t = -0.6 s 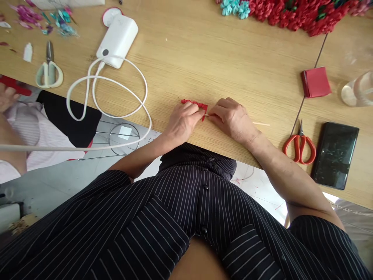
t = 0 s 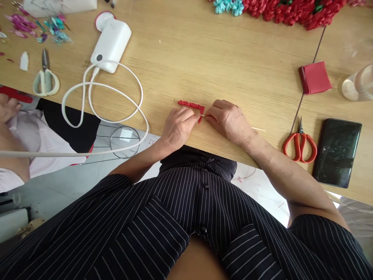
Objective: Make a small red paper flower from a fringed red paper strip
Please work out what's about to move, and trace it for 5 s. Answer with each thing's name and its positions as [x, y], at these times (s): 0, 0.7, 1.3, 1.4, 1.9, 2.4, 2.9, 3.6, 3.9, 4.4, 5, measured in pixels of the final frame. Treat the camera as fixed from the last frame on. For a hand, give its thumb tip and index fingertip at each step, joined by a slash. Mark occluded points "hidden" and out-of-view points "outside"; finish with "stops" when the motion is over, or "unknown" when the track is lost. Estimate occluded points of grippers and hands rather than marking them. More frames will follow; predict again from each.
thin wooden skewer: [231, 123] [233, 120] [232, 119] [234, 118] [233, 119] [234, 118] [239, 118] [238, 119] [235, 121] [233, 122] [233, 126]
left hand: [199, 117]/[201, 118] [201, 115]/[203, 113] [200, 114]/[204, 110] [199, 114]/[204, 110] [198, 110]/[204, 106] [200, 107]/[202, 110] [199, 108]/[202, 106] [199, 106]/[203, 106] [194, 119]/[196, 121] [197, 125]/[201, 124] [198, 118]/[200, 121]
right hand: [208, 115]/[207, 120] [210, 111]/[208, 116] [212, 108]/[210, 112] [212, 108]/[210, 112] [213, 110]/[211, 114] [214, 108]/[212, 113] [217, 109]/[215, 113] [217, 111]/[214, 115] [215, 114]/[212, 118] [213, 117]/[210, 121] [212, 118]/[210, 123]

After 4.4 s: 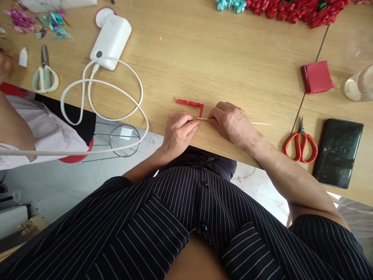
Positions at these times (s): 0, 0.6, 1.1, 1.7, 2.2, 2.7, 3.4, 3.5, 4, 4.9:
thin wooden skewer: [234, 121] [233, 125] [231, 127] [231, 127] [231, 126] [230, 126] [230, 127] [230, 128] [233, 124] [233, 120]
left hand: [197, 124]/[201, 123] [198, 117]/[200, 120] [198, 118]/[199, 122] [198, 119]/[200, 121] [197, 125]/[199, 127] [196, 121]/[199, 121] [197, 118]/[197, 123] [198, 119]/[198, 123] [198, 117]/[201, 116] [199, 115]/[202, 110]
right hand: [213, 116]/[210, 120] [213, 117]/[210, 121] [208, 113]/[203, 112] [206, 115]/[202, 111] [209, 112]/[205, 115] [205, 115]/[202, 114] [208, 114]/[204, 114] [207, 114]/[203, 114] [208, 113]/[206, 114] [211, 111]/[211, 116]

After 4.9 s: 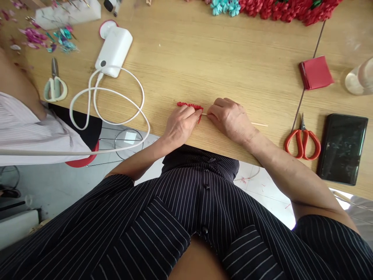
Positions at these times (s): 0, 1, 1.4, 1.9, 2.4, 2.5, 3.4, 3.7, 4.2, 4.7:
red crinkled paper strip: [192, 106] [191, 105] [191, 105] [195, 112] [196, 113] [195, 112] [189, 108] stops
left hand: [198, 116]/[202, 111] [200, 116]/[203, 111] [201, 115]/[203, 110] [201, 109]/[202, 111] [200, 108]/[202, 108] [199, 108]/[202, 107] [198, 129]/[200, 129] [199, 128]/[201, 128] [199, 123]/[201, 124] [200, 129]/[201, 128]
right hand: [211, 112]/[210, 117] [212, 107]/[210, 111] [213, 109]/[212, 113] [213, 110]/[212, 114] [216, 111]/[214, 114] [215, 112]/[214, 115] [211, 118]/[209, 121] [210, 121]/[208, 124] stops

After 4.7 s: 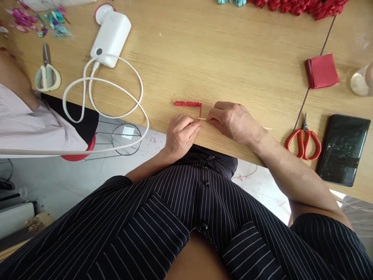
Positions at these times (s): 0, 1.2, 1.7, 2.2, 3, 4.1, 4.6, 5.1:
thin wooden skewer: [235, 124] [235, 123] [235, 123] [231, 124] [234, 119] [235, 111] stops
left hand: [200, 125]/[202, 125] [198, 124]/[202, 120] [199, 117]/[200, 119] [198, 116]/[199, 119] [197, 116]/[201, 111] [201, 114]/[203, 106] stops
right hand: [211, 118]/[210, 121] [211, 116]/[209, 120] [210, 116]/[209, 120] [208, 109]/[205, 112] [207, 112]/[206, 117] [213, 104]/[210, 109] stops

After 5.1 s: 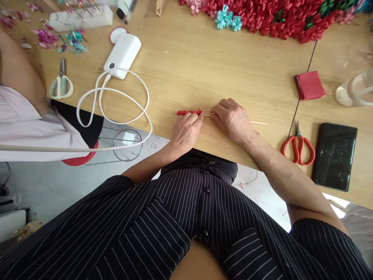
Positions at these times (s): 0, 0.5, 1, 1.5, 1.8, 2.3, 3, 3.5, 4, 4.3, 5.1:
red crinkled paper strip: [190, 112] [196, 115] [196, 117] [201, 112] [231, 87] [236, 73] [237, 86] [234, 89] [235, 94] [232, 85] [235, 87]
left hand: [202, 120]/[204, 113] [200, 114]/[202, 112] [200, 115]/[201, 115] [204, 110]/[204, 113] [229, 86]/[230, 89] [231, 60]/[233, 47] [234, 79]/[229, 80] [231, 91]/[235, 83] [232, 94]/[230, 88] [234, 70]/[230, 76] [233, 88]/[230, 85]
right hand: [214, 112]/[210, 115] [215, 114]/[213, 118] [219, 111]/[216, 115] [216, 104]/[215, 109] [234, 66]/[222, 89] [242, 67]/[245, 64] [227, 82]/[229, 85] [235, 77]/[233, 87] [233, 78]/[234, 89] [231, 78]/[231, 89] [230, 79]/[229, 89]

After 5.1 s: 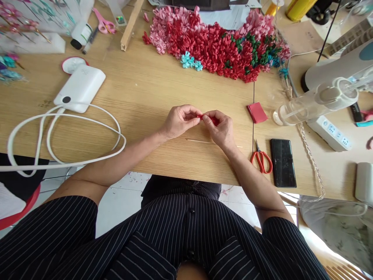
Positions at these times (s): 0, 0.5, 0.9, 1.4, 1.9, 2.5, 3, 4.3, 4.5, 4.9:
red crinkled paper strip: [206, 118] [203, 119] [205, 121] [204, 123] [200, 122] [202, 122] [202, 122] [203, 124] stops
left hand: [205, 120]/[201, 116] [204, 116]/[198, 118] [204, 121]/[198, 122] [203, 126]/[198, 121] [205, 117]/[199, 119] [206, 120]/[201, 120] [205, 121]/[201, 121] [205, 124]/[198, 125] stops
right hand: [201, 113]/[201, 119] [201, 115]/[200, 118] [198, 117]/[201, 121] [196, 122]/[199, 122] [199, 117]/[201, 121] [200, 116]/[202, 121] [200, 116]/[202, 121] [198, 119]/[201, 124] stops

